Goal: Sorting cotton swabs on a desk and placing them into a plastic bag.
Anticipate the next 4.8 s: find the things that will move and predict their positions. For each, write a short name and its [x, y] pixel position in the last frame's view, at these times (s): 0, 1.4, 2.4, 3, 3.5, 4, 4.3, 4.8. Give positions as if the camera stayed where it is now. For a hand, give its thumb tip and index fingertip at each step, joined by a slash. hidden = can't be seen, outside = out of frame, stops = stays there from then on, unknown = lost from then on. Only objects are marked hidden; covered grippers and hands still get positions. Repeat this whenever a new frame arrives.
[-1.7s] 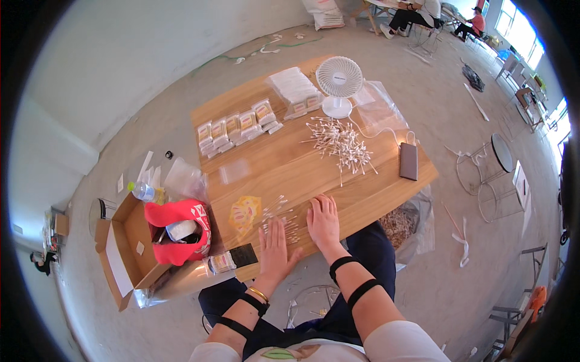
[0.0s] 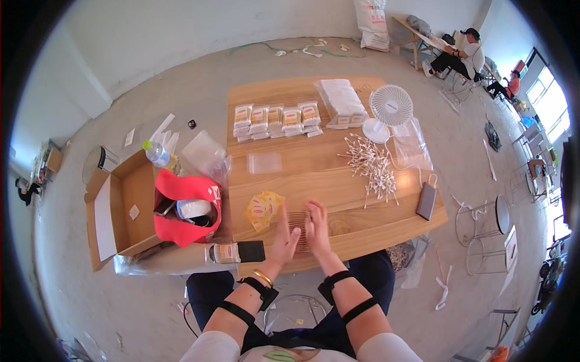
row of cotton swabs: [297, 231] [294, 225] [301, 243] stops
left hand: [299, 229]/[283, 205] [314, 242]/[295, 213] [310, 257]/[297, 230] [310, 259]/[295, 234] [308, 260]/[295, 235] [307, 259]/[292, 235] [306, 257]/[291, 231] [310, 261]/[299, 234]
right hand: [308, 220]/[307, 205] [327, 231]/[331, 219] [310, 237]/[302, 228] [314, 246]/[310, 232] [311, 240]/[307, 227] [307, 257]/[314, 232] [301, 258]/[312, 231] [301, 259]/[310, 233]

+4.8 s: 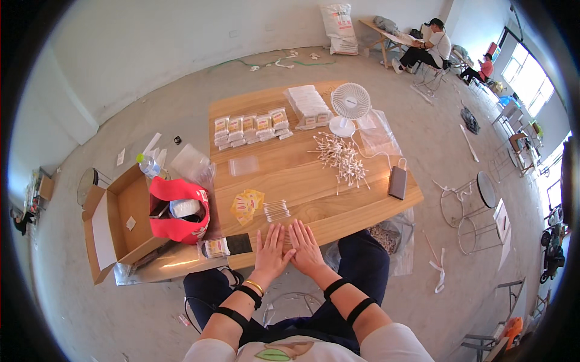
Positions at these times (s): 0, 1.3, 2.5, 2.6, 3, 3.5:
left hand: [295, 251]/[282, 227] [285, 231]/[279, 216] [283, 246]/[276, 227] [283, 249]/[274, 229] [274, 236]/[261, 219] [284, 245]/[264, 226]

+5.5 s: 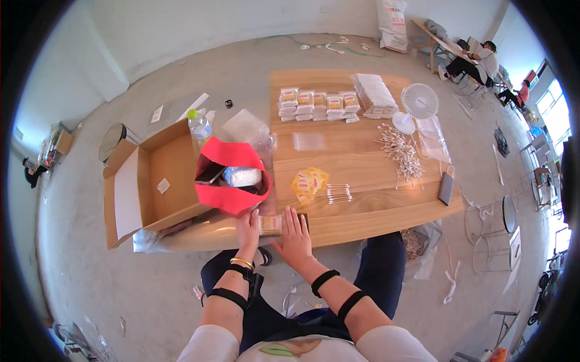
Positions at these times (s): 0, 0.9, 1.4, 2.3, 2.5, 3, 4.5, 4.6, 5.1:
row of cotton swabs: [339, 194] [332, 195] [339, 206] hidden hidden [341, 220] stops
small bunch of loose cotton swabs: hidden hidden [395, 173] [372, 178] stops
left hand: [256, 210]/[254, 216] [327, 221]/[324, 200] [330, 222]/[323, 197] unknown
right hand: [271, 241]/[285, 213] [333, 189]/[335, 185] [374, 178]/[381, 171] [357, 195]/[371, 187] [362, 189]/[371, 186] [365, 187]/[366, 190] [352, 203]/[349, 201] [347, 201]/[344, 198] [365, 203]/[360, 201]

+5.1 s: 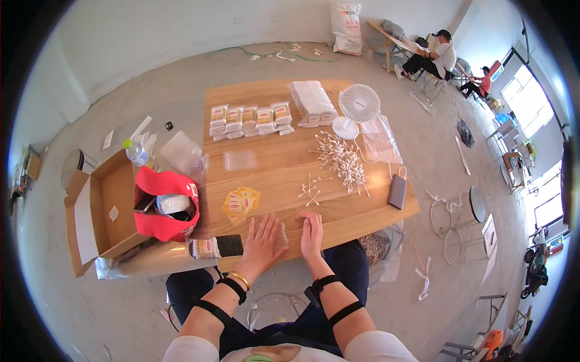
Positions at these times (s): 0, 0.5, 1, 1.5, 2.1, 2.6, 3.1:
right hand: [307, 217]/[302, 215] [296, 229]/[297, 218] [281, 222]/[283, 218] [279, 222]/[280, 221] [283, 237]/[287, 216] [269, 245]/[276, 221] [266, 246]/[275, 220]

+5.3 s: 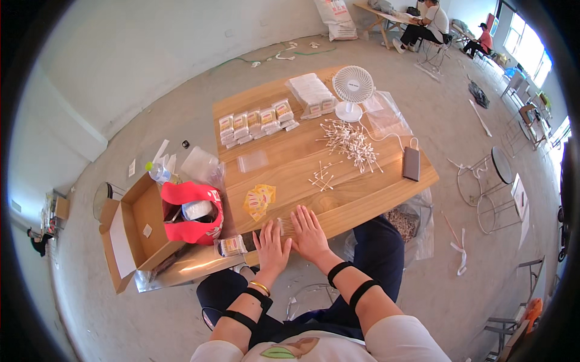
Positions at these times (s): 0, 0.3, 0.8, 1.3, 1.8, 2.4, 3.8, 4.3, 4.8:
small clear plastic bag with yellow label: [232, 245] [232, 245] [232, 245] [236, 247] [237, 247] [233, 248] [231, 247] [219, 249] [202, 266]
row of cotton swabs: hidden [288, 228] [289, 228] [253, 241] [252, 242] hidden hidden hidden hidden

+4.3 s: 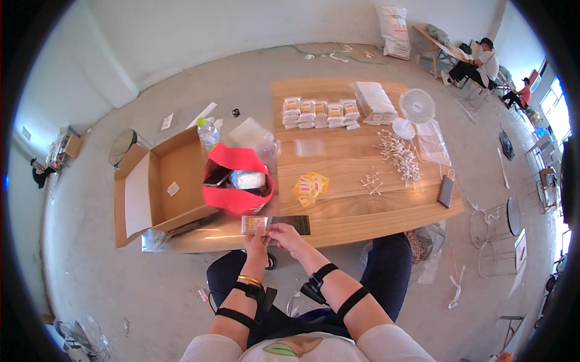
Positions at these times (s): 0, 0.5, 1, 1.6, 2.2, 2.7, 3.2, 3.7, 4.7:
small clear plastic bag with yellow label: [255, 225] [247, 236] [308, 270] [337, 277] [354, 278] [351, 264] [333, 240] [332, 233] [330, 234]
left hand: [258, 222]/[258, 222] [237, 239]/[242, 229] [311, 270]/[309, 257] [336, 277]/[337, 262] [337, 266]/[337, 256] [343, 252]/[341, 250] [325, 228]/[319, 225] [326, 223]/[319, 225] [336, 243]/[333, 238]
right hand: [267, 232]/[264, 229] [265, 234]/[266, 232] [327, 268]/[328, 264] [357, 269]/[353, 262] [367, 262]/[367, 253] [360, 249]/[358, 245] [340, 225]/[343, 224] [332, 223]/[338, 225] [336, 219]/[334, 222]

